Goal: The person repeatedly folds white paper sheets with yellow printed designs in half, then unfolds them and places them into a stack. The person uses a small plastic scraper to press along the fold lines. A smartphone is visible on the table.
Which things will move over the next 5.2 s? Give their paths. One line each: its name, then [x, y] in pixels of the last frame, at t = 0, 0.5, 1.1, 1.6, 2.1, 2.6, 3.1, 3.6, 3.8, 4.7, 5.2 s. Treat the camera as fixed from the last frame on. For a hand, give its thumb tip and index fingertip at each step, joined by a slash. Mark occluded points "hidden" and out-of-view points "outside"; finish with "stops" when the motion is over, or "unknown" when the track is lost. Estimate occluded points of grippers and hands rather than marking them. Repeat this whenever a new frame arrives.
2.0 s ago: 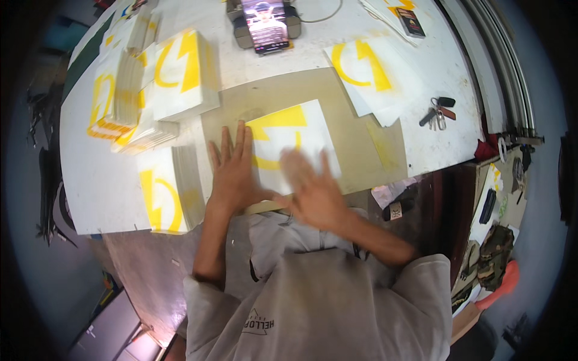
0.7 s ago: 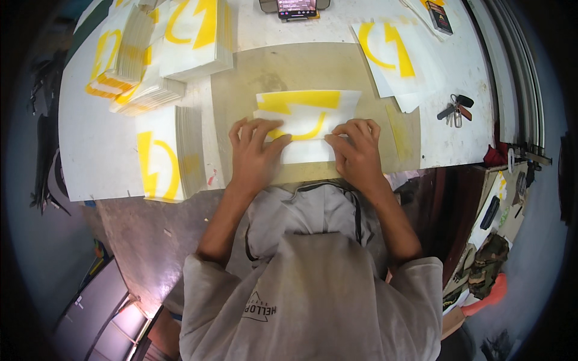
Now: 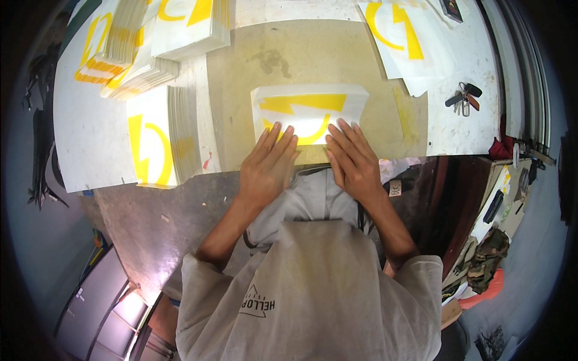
white paper bag with yellow logo: [308, 116] [308, 115] [307, 115] [307, 116] [309, 119] [302, 119] [313, 118] [308, 117] [307, 115] [318, 103] [313, 111]
small translucent yellow plastic scraper: [404, 116] [404, 116] [404, 116] [404, 116] [404, 116] [404, 116] [404, 116] [394, 112] [308, 102] [298, 123] [304, 142]
left hand: [291, 154]/[295, 137] [290, 153]/[293, 139] [286, 145]/[291, 132] [264, 146]/[267, 134] [321, 164]/[322, 136] [320, 160]/[320, 139] [311, 141]/[293, 98] [308, 135]/[283, 92] [307, 135]/[282, 92] [300, 74]/[311, 65] [303, 124]/[307, 96]
right hand: [331, 152]/[329, 138] [331, 152]/[328, 138] [326, 144]/[325, 133] [342, 144]/[340, 133] [364, 141]/[363, 130] [310, 109]/[305, 96] [299, 125]/[304, 91] [399, 121]/[407, 120] [332, 121]/[333, 113] [308, 132]/[306, 122] [345, 190]/[342, 181]

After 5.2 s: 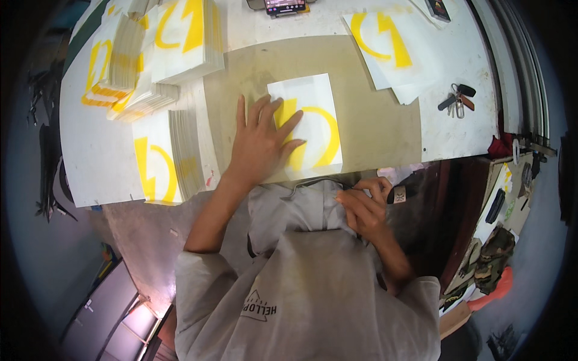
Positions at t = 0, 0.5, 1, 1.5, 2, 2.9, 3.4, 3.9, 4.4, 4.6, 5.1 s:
white paper bag with yellow logo: [307, 125] [307, 127] [298, 112] [297, 120] [163, 156] [156, 160] stops
white paper bag with yellow logo: [387, 48] [387, 48] [387, 48] [387, 48] [387, 48] [315, 120] [313, 138] [300, 158] [298, 158] [299, 161] [303, 145]
small translucent yellow plastic scraper: [296, 158] [303, 174] [298, 175] [381, 132] [378, 129] [372, 124] stops
left hand: [298, 139]/[300, 112] [302, 161]/[308, 133] [297, 147]/[297, 117] [299, 165]/[299, 147] [160, 207]/[162, 196] [269, 111]/[286, 111] [257, 128]/[271, 127] [261, 154]/[264, 143] [263, 161]/[272, 158] [263, 166]/[272, 161] [255, 152]/[263, 156]
right hand: [342, 200]/[338, 192] [327, 169]/[319, 159] [323, 187]/[321, 171] [394, 134]/[401, 123] [394, 122]/[401, 111] [372, 155]/[371, 141] [371, 138]/[371, 131] [340, 133]/[334, 137] [355, 137]/[338, 131] [353, 140]/[329, 136] [347, 142]/[329, 134]

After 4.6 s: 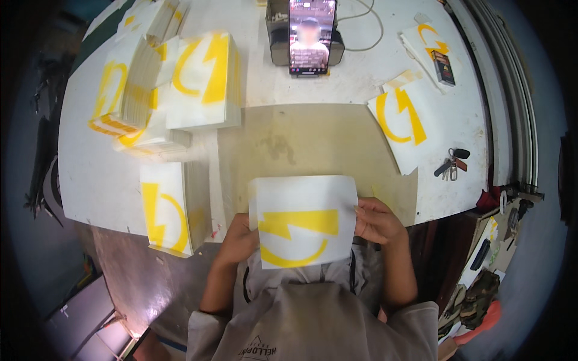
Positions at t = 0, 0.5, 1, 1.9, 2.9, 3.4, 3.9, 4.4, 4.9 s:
white paper bag with yellow logo: [303, 221] [309, 209] [312, 215] [314, 192] [310, 183] [306, 168] [300, 168] [303, 183] [303, 182]
left hand: [269, 224]/[278, 220] [263, 210]/[269, 214] [257, 208]/[262, 208] [287, 198]/[292, 183] [282, 209]/[281, 198] [303, 214]/[301, 196] [298, 209]/[301, 191] [297, 226]/[300, 207] [276, 236]/[262, 209]
right hand: [356, 209]/[334, 203] [350, 209]/[335, 200] [359, 199]/[344, 202] [347, 205]/[341, 192] [341, 205]/[340, 196] [336, 185]/[343, 174] [323, 206]/[324, 190] [329, 219]/[327, 210] [339, 228]/[340, 212]

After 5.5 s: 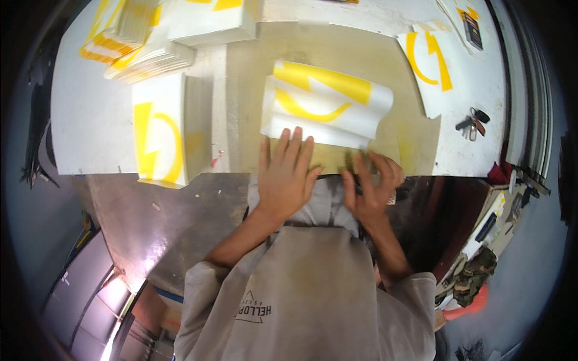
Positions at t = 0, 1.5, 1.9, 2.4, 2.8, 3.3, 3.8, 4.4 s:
white paper bag with yellow logo: [325, 105] [330, 110] [328, 110] [331, 116] [330, 117] stops
left hand: [316, 168]/[309, 137] [318, 159]/[305, 64] [315, 159]/[298, 66] [303, 142]/[309, 121] [299, 145]/[308, 123] [307, 158]/[312, 138] [305, 157]/[311, 137] [280, 145]/[286, 132]
right hand: [347, 171]/[355, 157] [352, 106]/[380, 77] [355, 174]/[377, 148] [357, 147]/[349, 127] [357, 148]/[349, 131] [345, 158]/[344, 142] [343, 159]/[344, 141] [336, 151]/[336, 137]

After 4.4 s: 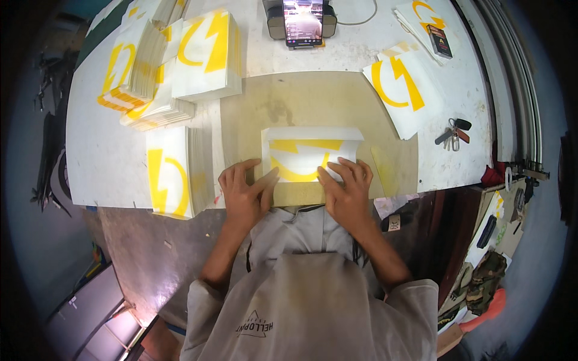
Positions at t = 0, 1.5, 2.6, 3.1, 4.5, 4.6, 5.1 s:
white paper bag with yellow logo: [311, 155] [314, 160] [315, 142] [323, 146] [308, 140] [307, 139] [287, 139]
small translucent yellow plastic scraper: [380, 167] hidden [384, 159] [299, 181] [312, 201] [328, 197] [372, 175]
left hand: [273, 182]/[277, 171] [310, 175]/[293, 136] [308, 167]/[285, 136] [301, 133]/[312, 121] [307, 173]/[307, 144] [305, 170]/[306, 142] [278, 187]/[274, 179]
right hand: [323, 184]/[321, 171] [340, 168]/[356, 138] [380, 178]/[388, 170] [299, 191]/[295, 180] [319, 214]/[320, 200] [338, 204]/[342, 191] [396, 123]/[405, 110]

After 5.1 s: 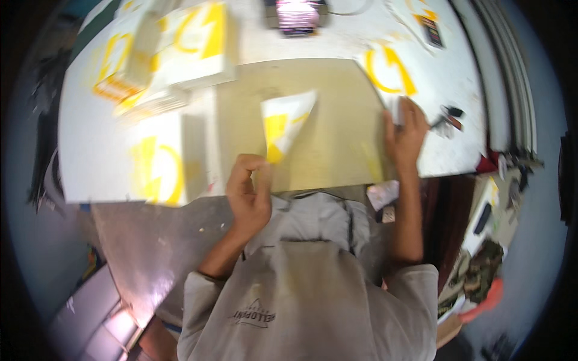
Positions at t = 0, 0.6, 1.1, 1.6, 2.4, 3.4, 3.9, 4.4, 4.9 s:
white paper bag with yellow logo: [284, 124] [163, 155] stops
white paper bag with yellow logo: [396, 76] [395, 84] [310, 150] [316, 160] [307, 159] [314, 132] [314, 127] [313, 126] [311, 144]
left hand: [275, 171]/[271, 162] [171, 208]/[167, 195] [281, 133]/[294, 131] [268, 157]/[275, 158] [235, 154]/[237, 142] [291, 169]/[292, 136] [290, 160]/[291, 148] [303, 166]/[308, 148] [305, 195]/[308, 170]
right hand: [392, 111]/[401, 99] [405, 117]/[409, 117] [341, 184]/[349, 167] [365, 158]/[373, 148] [354, 170]/[329, 148] [346, 166]/[345, 133] [351, 155]/[346, 131] [352, 145]/[360, 134] [325, 190]/[327, 174]

